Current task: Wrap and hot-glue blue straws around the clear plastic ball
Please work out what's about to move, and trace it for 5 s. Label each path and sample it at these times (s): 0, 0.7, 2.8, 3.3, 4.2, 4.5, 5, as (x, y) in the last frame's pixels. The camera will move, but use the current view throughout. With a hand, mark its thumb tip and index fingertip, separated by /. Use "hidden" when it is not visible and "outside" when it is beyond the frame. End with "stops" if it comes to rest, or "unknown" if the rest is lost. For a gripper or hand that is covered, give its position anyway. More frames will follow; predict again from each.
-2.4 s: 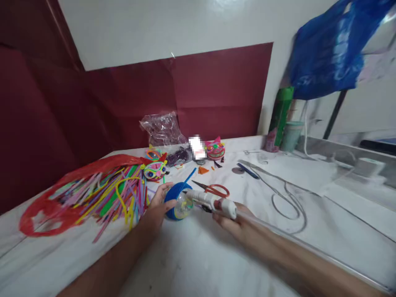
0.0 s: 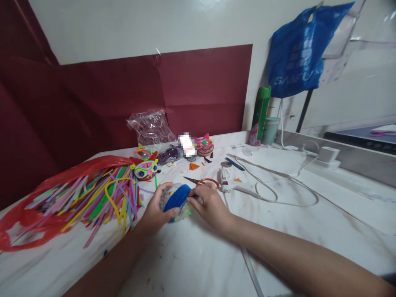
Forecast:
left hand: (177, 208)/(171, 185) (180, 207)/(173, 186) (179, 207)/(171, 186) (180, 206)/(170, 187) (178, 206)/(169, 187) (171, 200)/(166, 185) (179, 208)/(172, 188)
right hand: (188, 199)/(189, 200) (190, 202)/(189, 202) (190, 202)/(190, 203) (190, 203)/(188, 202) (194, 202)/(192, 193) (197, 196)/(194, 194) (194, 195)/(192, 196)

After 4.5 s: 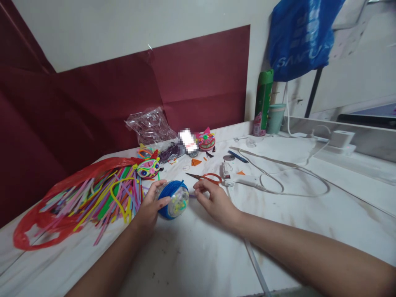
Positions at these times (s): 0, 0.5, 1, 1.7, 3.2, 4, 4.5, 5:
clear plastic ball wrapped in blue straws: (174, 200) (179, 202) (178, 207) (174, 203) (178, 201) stops
left hand: (170, 197)/(166, 183) (179, 205)/(172, 185) (179, 210)/(173, 188) (174, 203)/(167, 187) (181, 206)/(173, 185) stops
right hand: (197, 193)/(194, 190) (193, 191)/(192, 192) (195, 194)/(198, 200) (200, 183)/(205, 193) (191, 196)/(190, 198) (191, 198)/(190, 199) (189, 199)/(189, 199) (192, 195)/(192, 200)

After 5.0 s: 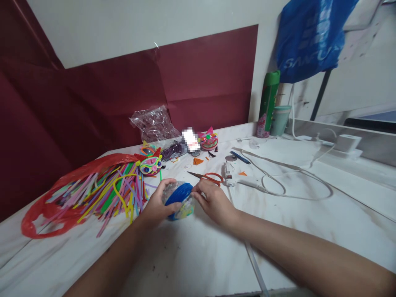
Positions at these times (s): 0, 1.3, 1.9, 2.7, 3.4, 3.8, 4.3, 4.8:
clear plastic ball wrapped in blue straws: (179, 200) (180, 197) (173, 193) (175, 194) stops
white hot glue gun: (228, 173) (228, 173) (229, 174) (207, 188) stops
left hand: (181, 203)/(175, 183) (180, 203)/(173, 182) (166, 192)/(164, 179) (169, 192)/(167, 179) (173, 193)/(169, 179) stops
right hand: (194, 193)/(193, 197) (197, 188)/(193, 187) (243, 183)/(239, 181) (209, 196)/(205, 203) (210, 197)/(204, 203) (210, 196)/(203, 202) (211, 197)/(206, 204) (211, 197)/(207, 206)

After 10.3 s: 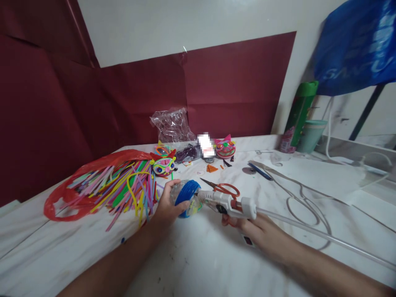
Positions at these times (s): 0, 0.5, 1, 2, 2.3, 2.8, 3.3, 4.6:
clear plastic ball wrapped in blue straws: (186, 199) (186, 198) (187, 198) (185, 197) (187, 200) (191, 203) stops
white hot glue gun: (227, 205) (225, 205) (227, 203) (246, 190) stops
left hand: (188, 202)/(180, 183) (189, 201)/(180, 183) (188, 201)/(180, 183) (182, 198)/(176, 181) (187, 207)/(180, 183) (191, 211)/(185, 186) (194, 213)/(187, 186) (193, 208)/(186, 188)
right hand: (230, 218)/(225, 227) (232, 219)/(223, 227) (233, 216)/(225, 225) (258, 198)/(255, 195) (216, 200)/(211, 195) (208, 202)/(209, 204) (207, 205)/(210, 205) (208, 211)/(201, 209)

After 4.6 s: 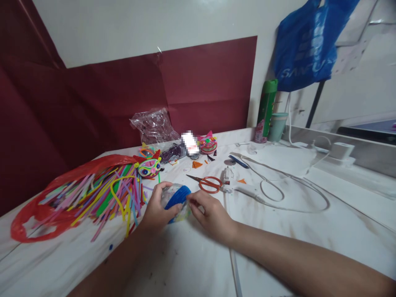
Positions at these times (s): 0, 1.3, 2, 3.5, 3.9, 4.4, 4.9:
clear plastic ball wrapped in blue straws: (176, 202) (175, 204) (174, 203) (160, 197) (163, 203) (184, 227) (203, 231)
left hand: (179, 204)/(172, 186) (175, 202)/(170, 186) (172, 197)/(169, 185) (150, 188)/(150, 186) (155, 196)/(158, 190) (185, 255)/(189, 209) (201, 257)/(208, 233)
right hand: (192, 204)/(186, 203) (192, 208)/(179, 200) (189, 211)/(179, 200) (206, 187)/(203, 187) (207, 190)/(205, 195) (204, 193)/(203, 195) (168, 193)/(167, 198)

